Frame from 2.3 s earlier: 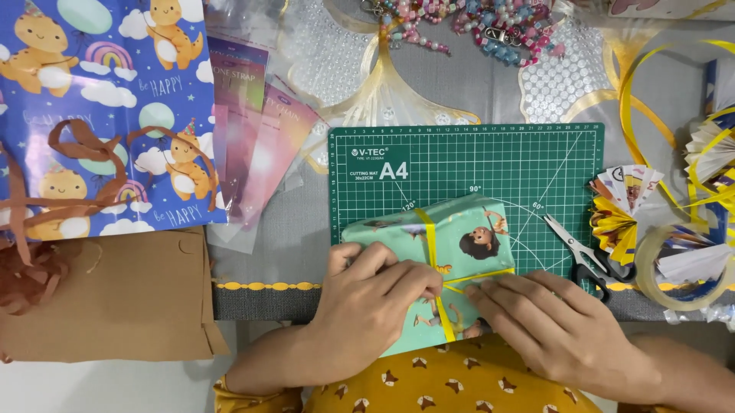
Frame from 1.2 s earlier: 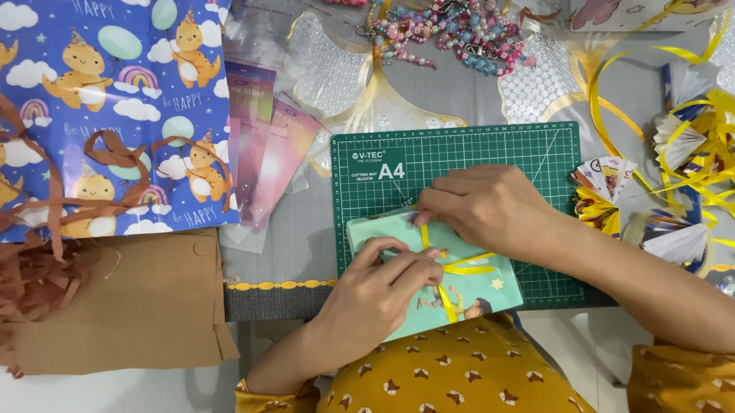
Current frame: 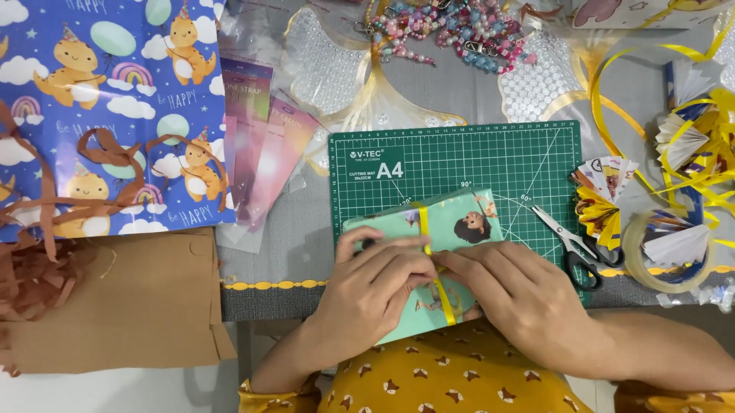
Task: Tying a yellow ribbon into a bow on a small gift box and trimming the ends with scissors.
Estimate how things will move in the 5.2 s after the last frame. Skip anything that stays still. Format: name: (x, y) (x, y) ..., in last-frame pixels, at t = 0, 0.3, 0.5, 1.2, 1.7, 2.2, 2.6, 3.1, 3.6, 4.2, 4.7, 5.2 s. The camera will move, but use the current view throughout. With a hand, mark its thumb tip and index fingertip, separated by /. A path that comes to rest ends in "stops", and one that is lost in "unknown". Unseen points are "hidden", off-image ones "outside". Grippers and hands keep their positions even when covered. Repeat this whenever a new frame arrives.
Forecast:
mint green wrapped gift box: (427, 268) (428, 269) (431, 273) (439, 288) stops
yellow gift bow ribbon: (436, 273) (437, 273) (438, 278) (442, 303) (442, 302) (444, 300) (447, 297) (446, 297) (442, 290) (444, 290) (442, 296) (444, 301)
left hand: (422, 267)/(427, 276) (419, 260)/(422, 274) (404, 253)/(425, 274) (429, 300)/(432, 307) (415, 280)/(424, 305) (433, 291)/(431, 306) (428, 288)/(437, 304) (426, 292)/(436, 307) (432, 298)/(427, 312) (442, 303)/(437, 306) (443, 298)/(423, 300) (442, 300)/(424, 291)
right hand: (454, 296)/(441, 256) (464, 296)/(448, 265) (480, 294)/(457, 269) (468, 323)/(451, 302) (466, 332)/(452, 316) (478, 312)/(460, 292) (478, 303)/(459, 284) (468, 302)/(472, 285) (441, 289)/(454, 279) (449, 293)/(449, 287) stops

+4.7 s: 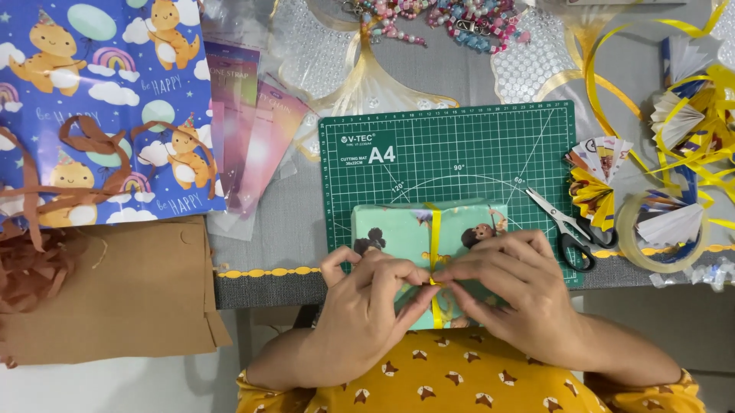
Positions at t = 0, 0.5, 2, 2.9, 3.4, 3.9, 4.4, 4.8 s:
left hand: (435, 282)/(414, 284) (434, 284)/(415, 275) (431, 286)/(405, 280) (425, 282)/(430, 259) (431, 285)/(422, 280) (422, 277)/(422, 258) (424, 284)/(425, 251) (421, 281)/(417, 262)
right hand: (447, 281)/(441, 275) (443, 281)/(442, 272) (458, 288)/(438, 270) (433, 287)/(447, 278) (433, 295)/(441, 281) (436, 297)/(443, 286) (434, 299)/(442, 283) (438, 307)/(437, 287)

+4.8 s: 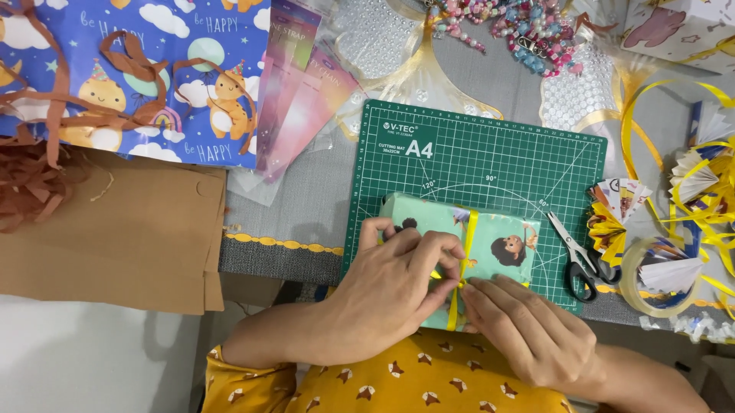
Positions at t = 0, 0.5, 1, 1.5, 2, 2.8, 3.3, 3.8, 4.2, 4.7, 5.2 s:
mint green wrapped gift box: (457, 267) (457, 267) (443, 257) stops
left hand: (450, 279)/(455, 258) (446, 276)/(450, 255) (440, 266)/(446, 258) (446, 270)/(455, 252) (442, 265)/(453, 251) (444, 265)/(452, 247) (414, 256)/(437, 269) (445, 277)/(448, 257) (447, 274)/(453, 248) (443, 274)/(447, 248) (411, 253)/(447, 268)
right hand: (465, 308)/(469, 287) (478, 306)/(483, 292) (481, 287)/(509, 292) (473, 273)/(491, 278) (497, 260)/(499, 264) (479, 272)/(482, 276) (488, 274)/(482, 275) (492, 277)/(496, 273) (472, 275)/(482, 271) (464, 281)/(477, 273) (489, 266)/(489, 280)

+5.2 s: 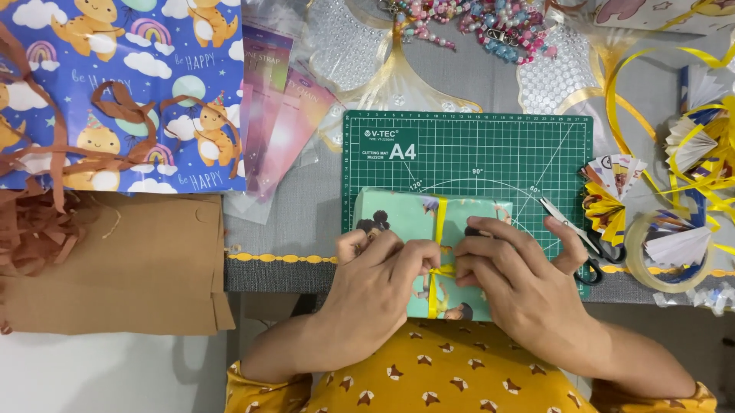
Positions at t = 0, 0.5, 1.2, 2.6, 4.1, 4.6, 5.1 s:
mint green wrapped gift box: (433, 255) (448, 249) (480, 229) (464, 194) stops
yellow gift bow ribbon: (436, 271) (441, 229) stops
tangle of loose yellow ribbon: (704, 153) (704, 153) (704, 153) (704, 153) outside outside outside
yellow pleated paper fan: (603, 212) (603, 212) (603, 212) (603, 212) (603, 212) (603, 212) (639, 170)
left hand: (394, 254)/(428, 265) (410, 287)/(360, 197) (398, 255)/(356, 162) (381, 259)/(367, 184) unknown
right hand: (472, 258)/(473, 272) (479, 309)/(524, 215) (562, 277)/(562, 173) (710, 282)/(694, 270) outside outside (618, 183)/(626, 162)

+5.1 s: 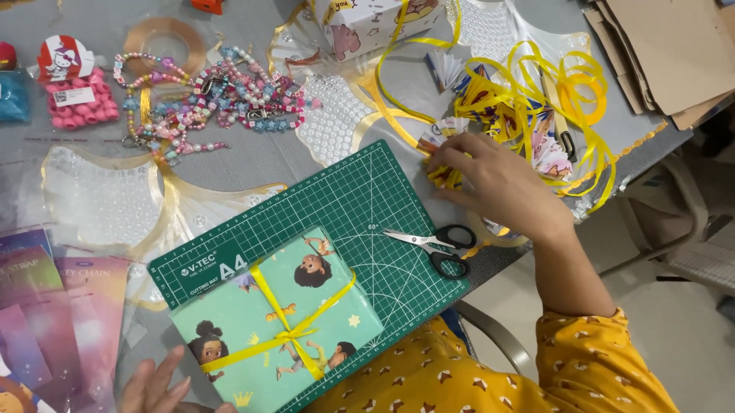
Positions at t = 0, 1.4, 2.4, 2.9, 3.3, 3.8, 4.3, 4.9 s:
mint green wrapped gift box: (278, 321) (278, 321) (259, 357) (272, 364) (281, 354) (282, 355) stops
white patterned pleated paper fan: hidden (500, 202) (326, 294) (333, 307) (361, 272) (473, 172) (482, 161) (482, 161)
right hand: (431, 196)/(428, 174) (500, 220)/(506, 181) (351, 334)/(318, 251) (342, 342)/(329, 326) (371, 298)/(367, 287) (449, 222)/(454, 177) outside/(289, 323) (374, 324)/(322, 240)

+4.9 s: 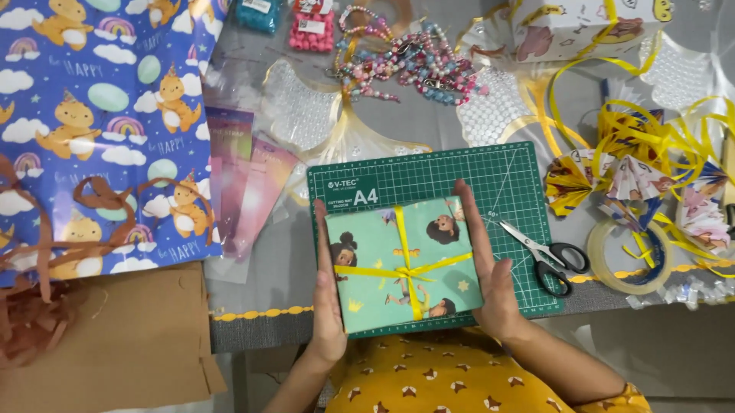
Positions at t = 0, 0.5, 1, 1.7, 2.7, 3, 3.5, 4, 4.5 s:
mint green wrapped gift box: (404, 266) (403, 268) (408, 267) (404, 266) outside outside outside stops
left hand: (316, 271)/(315, 209) (314, 268)/(316, 210) (394, 349)/(373, 236) (355, 328)/(321, 230) (418, 301)/(383, 232) (406, 297)/(384, 236) (401, 293)/(382, 239) (410, 290)/(396, 237) (414, 287)/(398, 241)
right hand: (510, 257)/(466, 187) (499, 250)/(466, 208) (498, 302)/(493, 228) (443, 323)/(473, 241) outside outside outside outside (456, 271)/(438, 249)

